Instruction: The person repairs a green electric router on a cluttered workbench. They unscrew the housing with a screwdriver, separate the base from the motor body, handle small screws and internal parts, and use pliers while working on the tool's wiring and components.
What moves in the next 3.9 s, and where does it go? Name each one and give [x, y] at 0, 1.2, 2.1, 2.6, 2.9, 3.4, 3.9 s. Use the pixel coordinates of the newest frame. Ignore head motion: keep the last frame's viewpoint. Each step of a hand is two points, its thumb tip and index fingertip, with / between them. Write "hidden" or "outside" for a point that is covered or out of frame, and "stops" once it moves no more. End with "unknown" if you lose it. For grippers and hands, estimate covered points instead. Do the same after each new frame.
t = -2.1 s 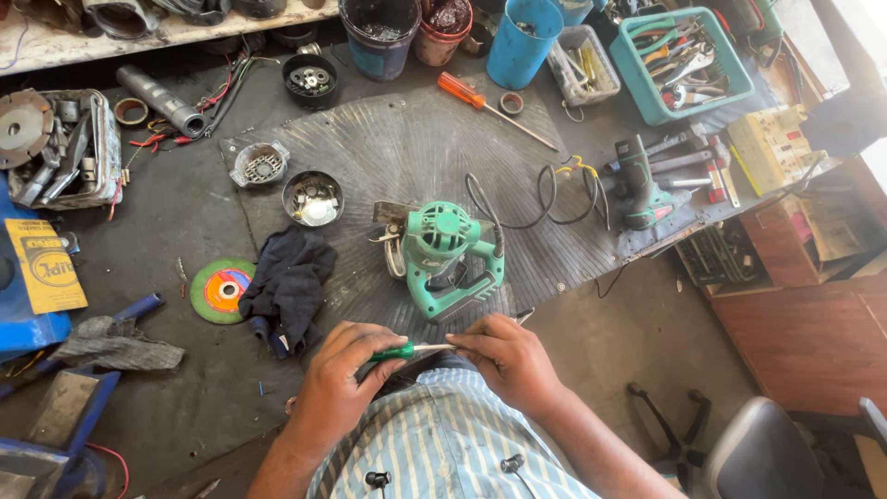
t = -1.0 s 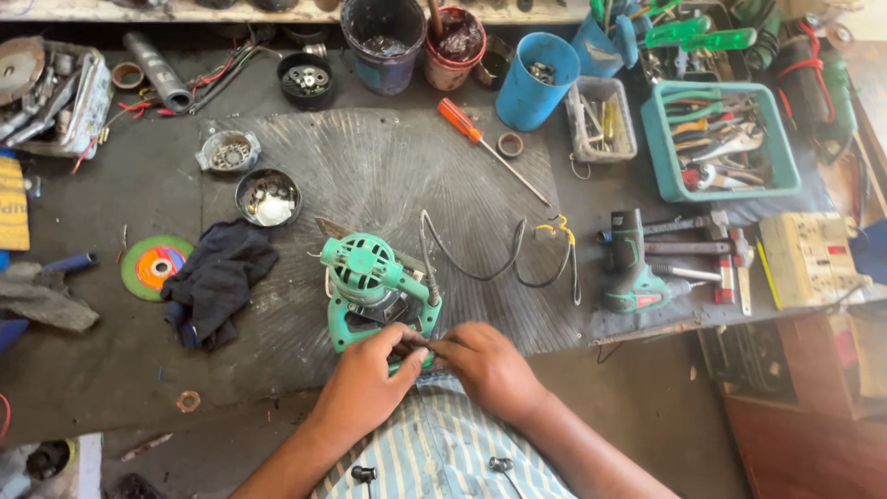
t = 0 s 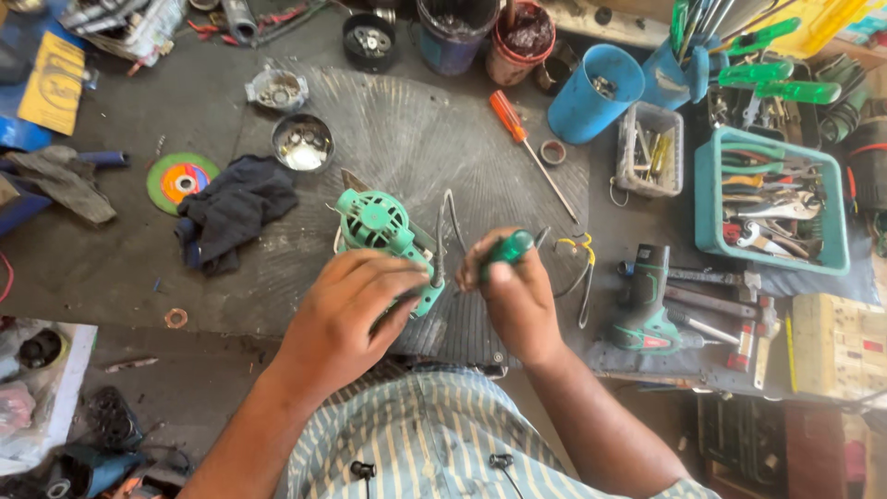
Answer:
green-handled screwdriver: [504, 254] [439, 246] [359, 267] hidden hidden hidden hidden
green electric router with cord: [381, 249] [379, 265] [335, 273] [281, 289] [278, 294] [297, 286] [311, 273]
left hand: [409, 310]/[414, 284] [414, 341]/[408, 301] [337, 299]/[309, 206] [269, 306]/[259, 222] [261, 304]/[250, 221] [283, 288]/[281, 212] [301, 287]/[305, 215]
right hand: [496, 271]/[479, 249] [464, 226]/[440, 235] [364, 237]/[360, 264] [296, 241]/[285, 272] [295, 254]/[280, 279] [322, 231]/[316, 243] [353, 244]/[344, 255]

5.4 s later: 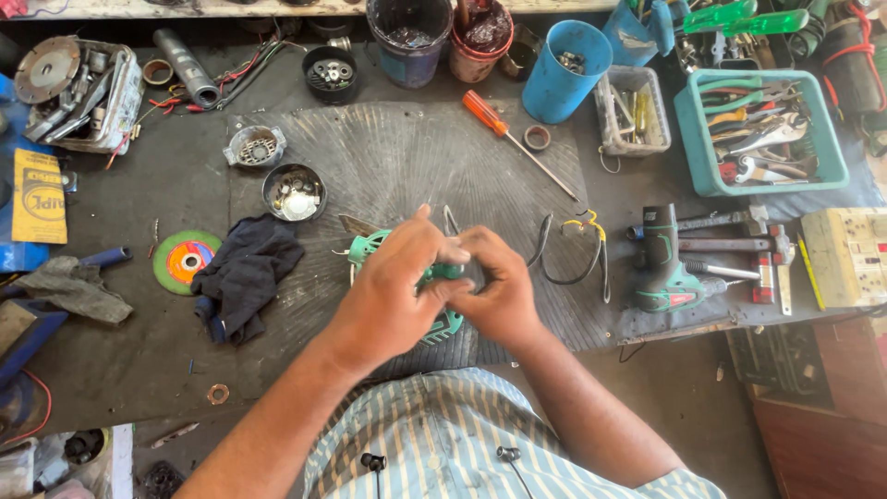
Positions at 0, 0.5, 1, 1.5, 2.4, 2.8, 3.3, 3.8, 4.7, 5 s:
green-handled screwdriver: [443, 270] [448, 257] [453, 255] [461, 255] [443, 251] [448, 254] [433, 251] [439, 259] [452, 252] [433, 251]
left hand: [468, 283]/[454, 258] [441, 276]/[473, 226] [468, 274]/[481, 229] [476, 267]/[489, 215] [468, 254]/[461, 222] [451, 269]/[474, 228] [469, 266]/[463, 214] [461, 286]/[457, 227] [453, 274]/[478, 206] [456, 270]/[448, 211]
right hand: [441, 286]/[449, 256] [438, 271]/[446, 241] [453, 269]/[453, 247] [447, 263]/[454, 236] [438, 270]/[449, 248] [442, 271]/[443, 249] [427, 287]/[443, 247] [441, 273]/[444, 243] [443, 273]/[442, 255] [434, 294]/[436, 252]

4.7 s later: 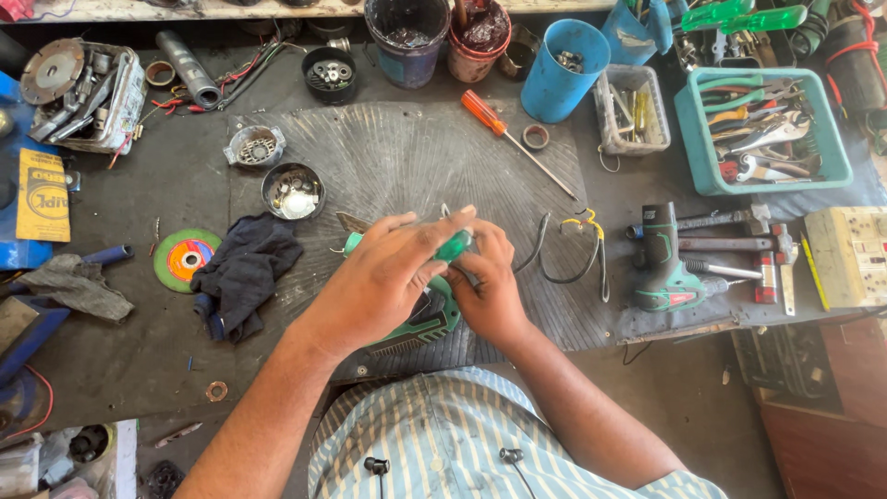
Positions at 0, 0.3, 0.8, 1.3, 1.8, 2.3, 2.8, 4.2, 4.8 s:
green-handled screwdriver: [450, 249] [432, 248] [429, 252] [439, 251] [314, 251] [249, 302] [241, 305] [240, 315] [243, 314]
green electric router with cord: [399, 283] [399, 279] [398, 279] [398, 279] [393, 282] [385, 285] [369, 291] [356, 303] [359, 301]
left hand: [452, 271]/[475, 205] [455, 267]/[446, 210] [447, 276]/[451, 209] [448, 272]/[455, 215] [337, 253]/[322, 232] [242, 288]/[244, 278] [240, 293]/[246, 281] [251, 326]/[232, 282] [253, 324]/[233, 281]
right hand: [443, 271]/[443, 254] [434, 292]/[436, 251] [435, 288]/[433, 259] [427, 290]/[429, 251] [421, 279]/[431, 259] [420, 281]/[428, 262] [405, 289]/[415, 270] [384, 308]/[390, 288] [391, 304]/[395, 283]

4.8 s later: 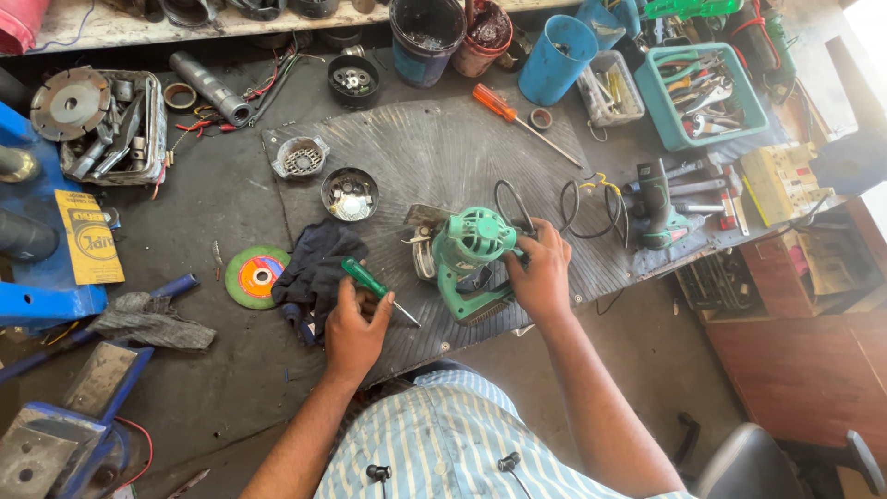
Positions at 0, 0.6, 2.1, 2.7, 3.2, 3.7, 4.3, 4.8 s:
green-handled screwdriver: [378, 290] [380, 288] [428, 274] [477, 254] [475, 250] hidden hidden hidden
green electric router with cord: [475, 259] [476, 257] [476, 262] [493, 257] [470, 256] [465, 258] stops
left hand: [392, 296]/[361, 264] [392, 294]/[362, 262] [438, 283]/[412, 247] [472, 274]/[470, 249] [462, 304]/[451, 293] [465, 292]/[461, 280] [463, 281]/[450, 283] [456, 278]/[442, 278]
right hand: [505, 255]/[507, 237] [526, 258]/[531, 253] [491, 315]/[475, 312] [539, 283]/[534, 252] [490, 243]/[481, 243] [503, 240]/[491, 249] [476, 234]/[461, 240] [484, 236]/[477, 250]

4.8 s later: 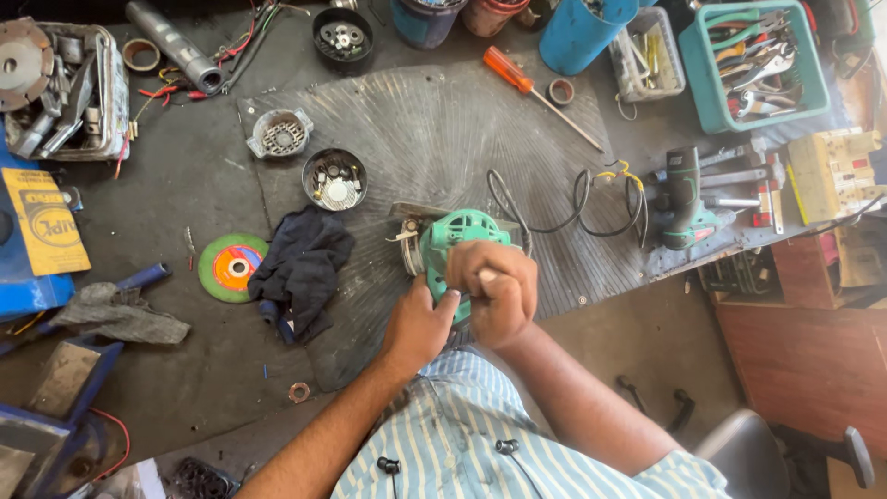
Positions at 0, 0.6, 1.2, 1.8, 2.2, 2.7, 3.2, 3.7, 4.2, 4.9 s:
green-handled screwdriver: hidden hidden [491, 240] [498, 251] [502, 258] [486, 261] [505, 250] [500, 249] [499, 257] [498, 268]
green electric router with cord: [463, 261] [467, 260] [482, 261] [526, 260] [517, 248] [507, 241] [507, 243] stops
left hand: [454, 290]/[440, 285] [460, 293]/[444, 286] [461, 292]/[438, 275] [511, 275]/[542, 243] [537, 251]/[512, 244] [524, 263]/[490, 239] [553, 264]/[517, 233] [538, 272]/[530, 240] [522, 273]/[527, 250] [536, 285]/[518, 254]
right hand: [485, 279]/[476, 290] [480, 280]/[479, 299] [485, 266]/[474, 225] [501, 275]/[513, 242] [493, 270]/[497, 246] [488, 272]/[488, 245] [486, 267]/[484, 241] [491, 264]/[482, 238] [492, 274]/[486, 249] [486, 281]/[485, 255]

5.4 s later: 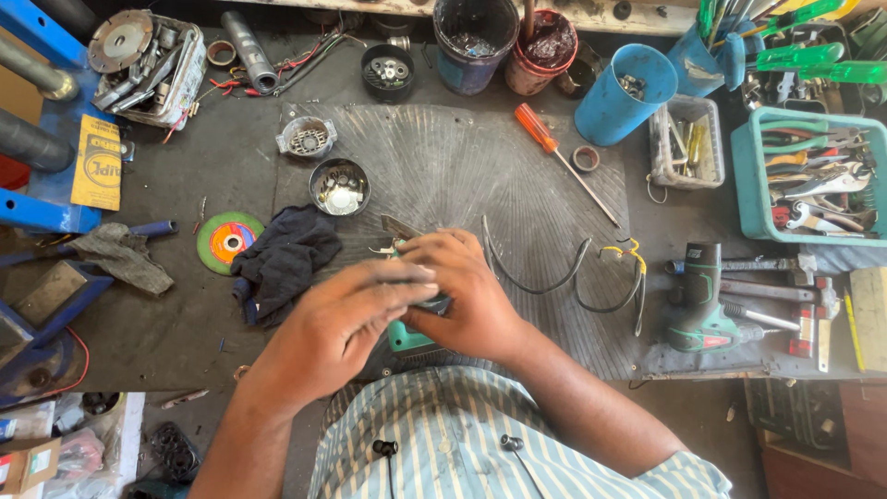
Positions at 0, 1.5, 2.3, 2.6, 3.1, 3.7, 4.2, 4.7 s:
green-handled screwdriver: hidden [450, 268] [455, 285] [476, 360] [557, 347] [541, 330] [532, 307] [537, 316]
left hand: [406, 317]/[425, 288] [336, 293]/[360, 257] [403, 315]/[402, 311] [395, 318]/[377, 282] [396, 301]/[390, 288] [397, 299]/[378, 282] [395, 299]/[384, 293] [394, 305]/[384, 287]
right hand: [403, 318]/[400, 277] [443, 291]/[436, 263] [429, 295]/[439, 239] [442, 328]/[449, 308] [531, 319]/[541, 304] [521, 326]/[524, 314] [532, 317]/[532, 298] [503, 341]/[504, 321]

